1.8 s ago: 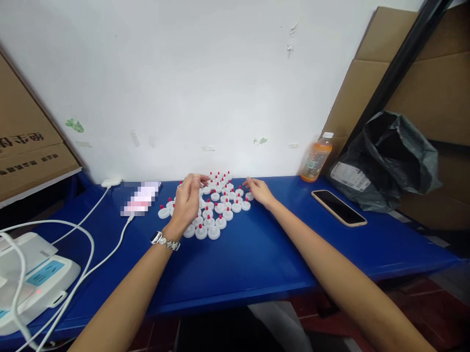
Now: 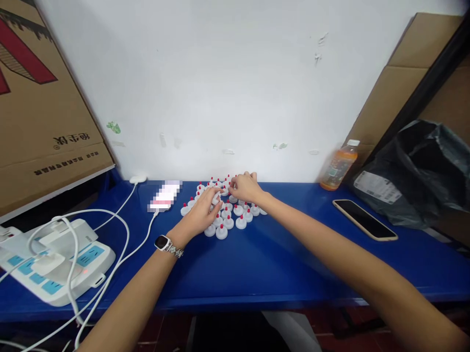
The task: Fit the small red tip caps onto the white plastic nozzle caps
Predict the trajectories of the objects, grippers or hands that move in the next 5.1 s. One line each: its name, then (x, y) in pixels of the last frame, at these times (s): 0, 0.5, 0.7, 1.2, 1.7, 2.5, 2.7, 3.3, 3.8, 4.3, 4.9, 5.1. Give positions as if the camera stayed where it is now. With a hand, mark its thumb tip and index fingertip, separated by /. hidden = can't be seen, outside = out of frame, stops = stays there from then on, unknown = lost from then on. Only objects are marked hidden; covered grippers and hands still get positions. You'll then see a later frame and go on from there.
bunch of white nozzle caps with red tips: (223, 206) (223, 206) (223, 206) (223, 206) (223, 206) (223, 206) (223, 206) (222, 209) (226, 204) (230, 190) stops
left hand: (223, 202)/(225, 192) (221, 202)/(224, 192) (222, 202)/(224, 190) (228, 207)/(230, 194) (233, 214)/(234, 195) (238, 218)/(235, 190) (239, 217)/(234, 187) (220, 213)/(208, 186) (225, 239)/(208, 195) (238, 214)/(222, 185) (235, 218)/(214, 186) (238, 210)/(219, 184)
right hand: (230, 188)/(232, 190) (228, 191)/(230, 190) (228, 186)/(226, 186) (235, 195)/(236, 197) (234, 201)/(233, 203) (230, 206)/(240, 206) (232, 201)/(240, 201) (225, 194)/(224, 192) (227, 230)/(228, 201) (231, 204)/(231, 187) (245, 212)/(251, 188) (239, 206)/(242, 184)

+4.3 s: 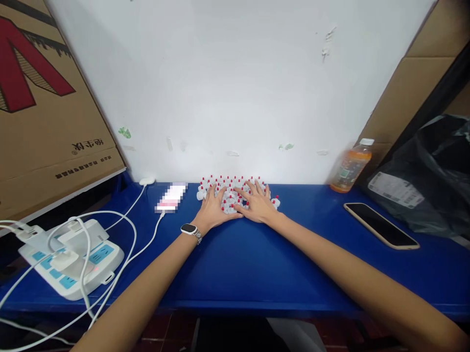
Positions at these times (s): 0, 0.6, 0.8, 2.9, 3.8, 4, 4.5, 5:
white plastic nozzle cap: hidden hidden hidden hidden (246, 219) (246, 215) (243, 216) (241, 210)
left hand: (242, 217)/(226, 187) (239, 220)/(218, 188) (241, 212)/(223, 186) (231, 200)/(227, 213) (222, 207)/(223, 206) (223, 208)/(224, 208) (230, 208)/(226, 210) (231, 207)/(228, 210)
right hand: (234, 206)/(235, 189) (248, 214)/(255, 190) (242, 208)/(246, 186) (250, 206)/(250, 206) (241, 225)/(244, 219) (243, 219)/(239, 215) (245, 215)/(239, 214) (243, 215)/(241, 205)

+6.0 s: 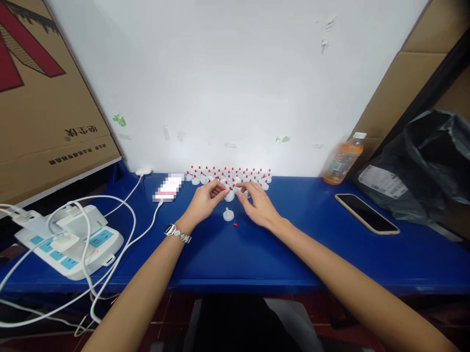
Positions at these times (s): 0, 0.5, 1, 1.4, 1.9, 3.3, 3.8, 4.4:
white plastic nozzle cap: (228, 215) (228, 215) (228, 215) (228, 215) (228, 215) (217, 216) (220, 209) (221, 208)
white plastic nozzle cap: (230, 196) (237, 194) (244, 193) (241, 199) (239, 200) (236, 210) (231, 208) (231, 208)
left hand: (230, 192)/(227, 195) (233, 189)/(230, 200) (225, 187)/(220, 199) (227, 200)/(229, 199) (231, 186)/(233, 194) (223, 214)/(220, 214) (221, 203)/(218, 202) (221, 186)/(221, 186)
right hand: (238, 195)/(234, 189) (234, 196)/(232, 197) (241, 195)/(240, 191) (238, 200)/(239, 200) (237, 200)/(238, 201) (237, 210)/(237, 210) (236, 201)/(234, 198) (232, 183)/(230, 182)

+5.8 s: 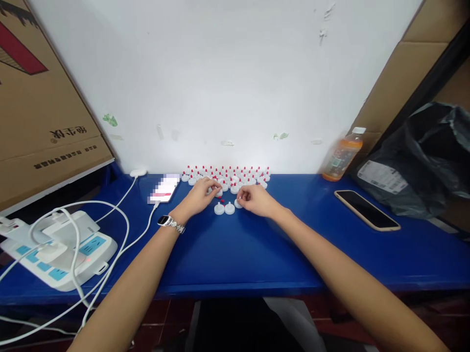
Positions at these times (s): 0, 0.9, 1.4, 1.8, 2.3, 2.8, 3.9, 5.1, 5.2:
white plastic nozzle cap: hidden hidden (205, 193) (205, 193) (210, 201) stops
left hand: (221, 189)/(222, 190) (223, 182)/(222, 185) (200, 168)/(200, 184) (205, 188)/(207, 189) (209, 191)/(208, 189) (215, 190)/(215, 188) (215, 198)/(213, 201) (221, 187)/(218, 195) (221, 184)/(220, 193)
right hand: (241, 203)/(239, 203) (229, 192)/(227, 181) (239, 185)/(235, 178) (213, 191)/(213, 190) (212, 188)/(214, 191) (212, 188)/(217, 190) (227, 191)/(229, 195) (224, 190)/(220, 185) (223, 188)/(219, 184)

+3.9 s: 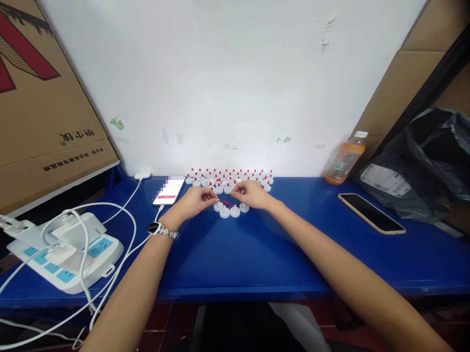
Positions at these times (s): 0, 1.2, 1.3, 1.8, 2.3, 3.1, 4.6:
left hand: (221, 201)/(219, 203) (227, 189)/(224, 197) (227, 186)/(226, 195) (207, 176)/(206, 185) (212, 191)/(212, 188) (228, 192)/(227, 184) (229, 187)/(226, 192)
right hand: (232, 194)/(234, 198) (230, 192)/(227, 187) (230, 190)/(225, 186) (231, 185)/(230, 183) (218, 194)/(219, 196) (228, 189)/(228, 192) (232, 191)/(227, 188)

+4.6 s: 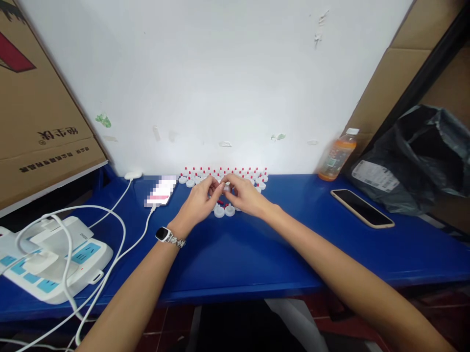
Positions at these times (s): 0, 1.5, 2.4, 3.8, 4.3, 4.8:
right hand: (226, 190)/(221, 187) (237, 193)/(237, 194) (245, 192)/(243, 192) (232, 185)/(230, 185) (226, 190)/(226, 192) (223, 181)/(223, 181)

